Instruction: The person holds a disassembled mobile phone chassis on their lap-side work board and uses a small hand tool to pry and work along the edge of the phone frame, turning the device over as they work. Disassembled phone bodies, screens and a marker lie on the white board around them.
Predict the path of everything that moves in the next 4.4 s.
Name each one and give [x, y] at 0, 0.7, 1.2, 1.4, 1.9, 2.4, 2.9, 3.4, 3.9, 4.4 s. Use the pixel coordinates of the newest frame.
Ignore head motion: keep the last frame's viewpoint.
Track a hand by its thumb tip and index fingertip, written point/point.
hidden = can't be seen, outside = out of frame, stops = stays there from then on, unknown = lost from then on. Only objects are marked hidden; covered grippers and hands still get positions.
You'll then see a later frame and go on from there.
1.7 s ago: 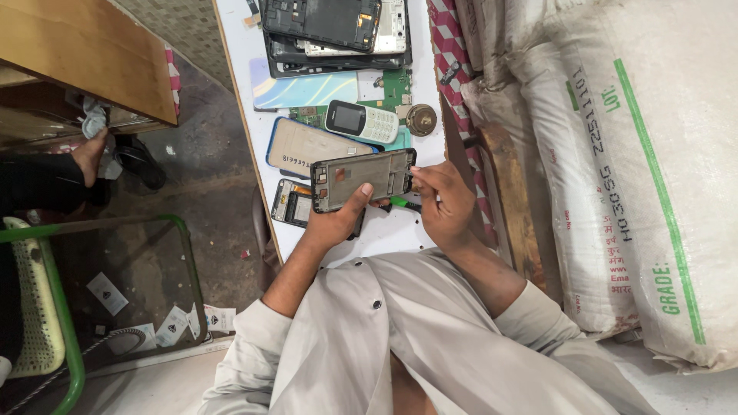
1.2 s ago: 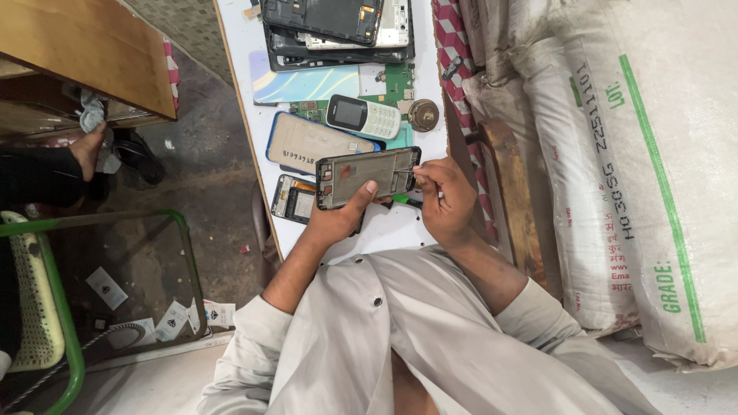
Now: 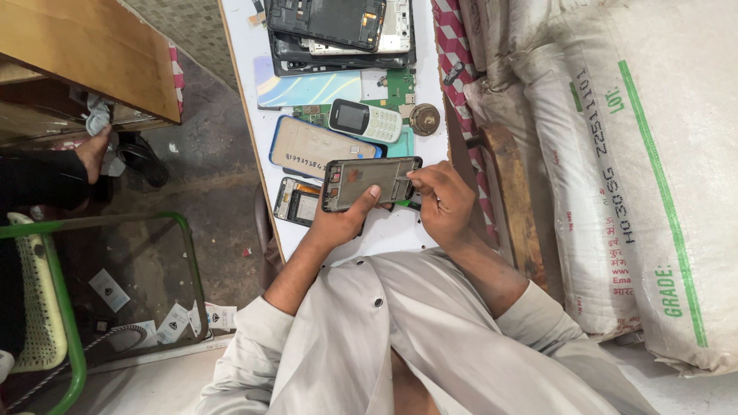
gray phone chassis with black rim: [371, 183] [368, 179] [369, 177] [369, 177] [373, 171] [373, 159] [370, 153] [368, 151] [371, 157] [373, 157]
left hand: [377, 190]/[378, 178] [372, 185]/[372, 174] [374, 183]/[377, 172] [374, 182]/[377, 172] [377, 178]/[378, 168] [377, 167]/[381, 155] [373, 163]/[379, 153] [373, 163]/[379, 147] [374, 169]/[380, 152] [376, 167]/[381, 155]
right hand: [420, 178]/[411, 174] [423, 174]/[416, 170] [417, 177]/[411, 173] [419, 174]/[418, 170] [420, 170]/[418, 166] [409, 165]/[409, 150] [415, 157]/[410, 143] [393, 163]/[397, 147] [392, 165]/[397, 157] [394, 167]/[399, 162]

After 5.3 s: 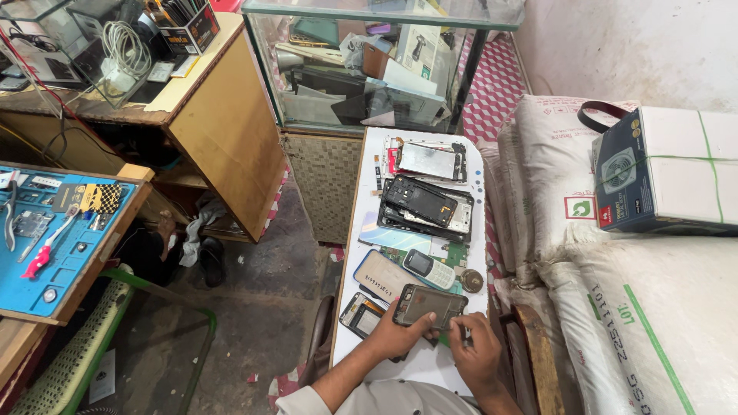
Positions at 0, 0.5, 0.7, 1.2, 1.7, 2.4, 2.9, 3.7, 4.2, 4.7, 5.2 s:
gray phone chassis with black rim: [430, 309] [429, 309] [429, 310] [430, 308] [428, 301] [418, 316] [423, 323] [418, 318] [413, 311] [411, 309] [417, 306]
left hand: [433, 316]/[437, 311] [432, 316]/[434, 311] [432, 317]/[434, 311] [432, 315]/[434, 310] [430, 308]/[433, 306] [423, 320]/[426, 315] [429, 331]/[430, 324] [421, 322]/[422, 317] [416, 316]/[418, 314] [414, 313]/[419, 315] [419, 309]/[421, 306]
right hand: [452, 323]/[456, 320] [500, 305]/[499, 306] [541, 293]/[538, 299] [536, 298]/[534, 286] [472, 319]/[470, 307] [471, 329]/[471, 322] [446, 331]/[453, 325] [441, 337]/[446, 336] [440, 340]/[445, 339] [450, 337]/[452, 336] [453, 327]/[456, 326]

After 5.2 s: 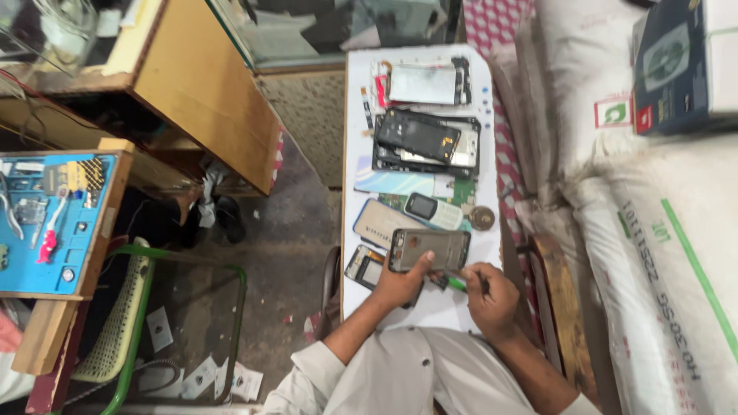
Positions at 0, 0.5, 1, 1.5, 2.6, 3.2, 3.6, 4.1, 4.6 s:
left hand: [431, 254]/[434, 250] [433, 249]/[436, 249] [430, 247]/[432, 244] [411, 236]/[418, 229] [440, 270]/[440, 256] [431, 265]/[432, 257] stops
right hand: [468, 270]/[471, 268] [550, 230]/[553, 240] [562, 219]/[569, 218] [518, 250]/[515, 238] [458, 266]/[452, 255] [476, 276]/[466, 259] [454, 276]/[456, 271] [455, 277]/[450, 268] [456, 280]/[446, 269]

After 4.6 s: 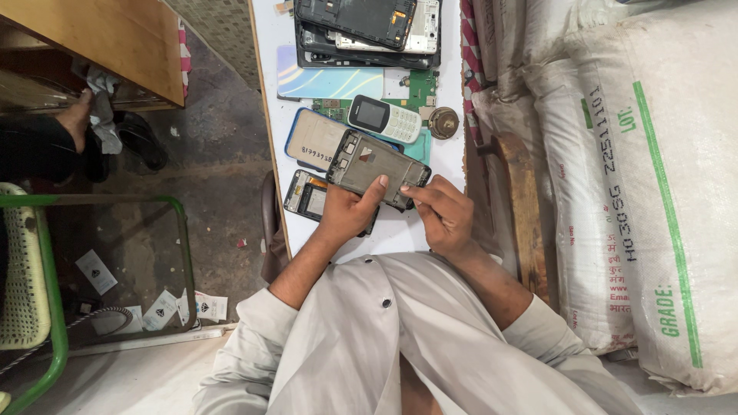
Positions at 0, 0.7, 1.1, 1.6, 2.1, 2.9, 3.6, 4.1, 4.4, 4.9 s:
gray phone chassis with black rim: [378, 169] [379, 170] [380, 167] [377, 162] [380, 155] [377, 150] [382, 155] stops
left hand: [384, 180]/[387, 176] [385, 181]/[387, 175] [382, 175]/[384, 167] [381, 168]/[384, 165] [381, 159]/[385, 151] [380, 156]/[382, 147] [384, 161]/[387, 154] stops
right hand: [417, 199]/[406, 188] [417, 197]/[406, 191] [417, 191]/[407, 185] [415, 192]/[403, 185] [409, 181]/[399, 175] [394, 185]/[394, 172] [396, 190]/[401, 184] [409, 182]/[412, 173] [421, 179]/[414, 171] [394, 195]/[393, 178]

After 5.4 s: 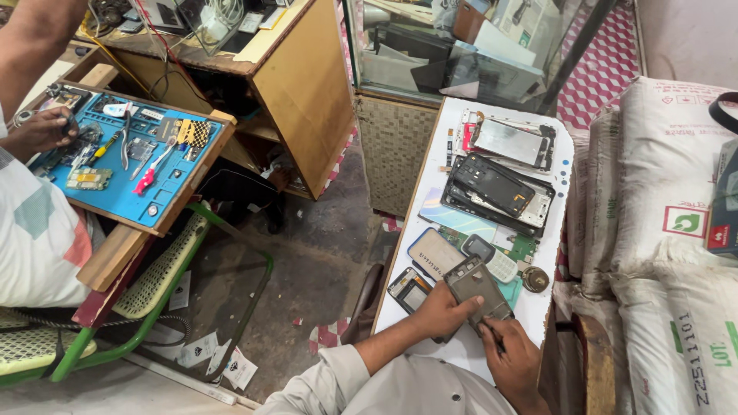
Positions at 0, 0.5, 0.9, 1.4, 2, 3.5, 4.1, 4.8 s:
left hand: [479, 300]/[480, 300] [480, 303]/[483, 299] [476, 312]/[478, 307] [476, 315]/[478, 309] [479, 317]/[476, 320] [479, 312]/[477, 314] [483, 316]/[482, 316] [478, 315]/[476, 314]
right hand: [482, 328]/[488, 320] [481, 331]/[487, 328] [497, 340]/[503, 341] [486, 340]/[495, 333] [483, 339]/[491, 336] [485, 342]/[488, 340] [482, 337]/[486, 336] [481, 345]/[489, 344]

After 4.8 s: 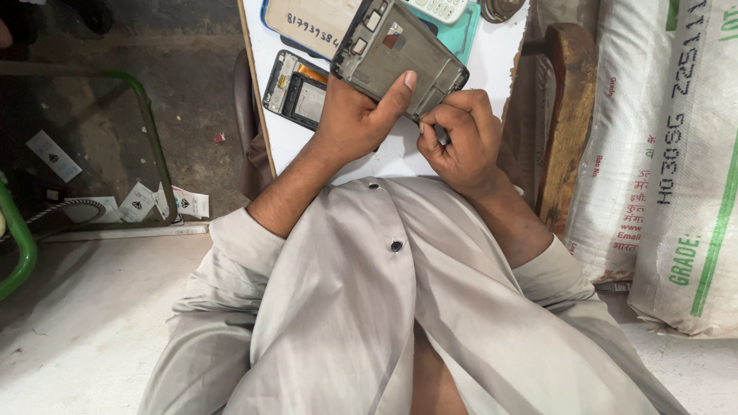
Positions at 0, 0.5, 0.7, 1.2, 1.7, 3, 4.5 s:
left hand: [409, 77]/[407, 73] [403, 75]/[404, 66] [399, 75]/[401, 71] [398, 74]/[399, 70] [397, 72]/[399, 56] [395, 70]/[396, 62] [400, 76]/[400, 71]

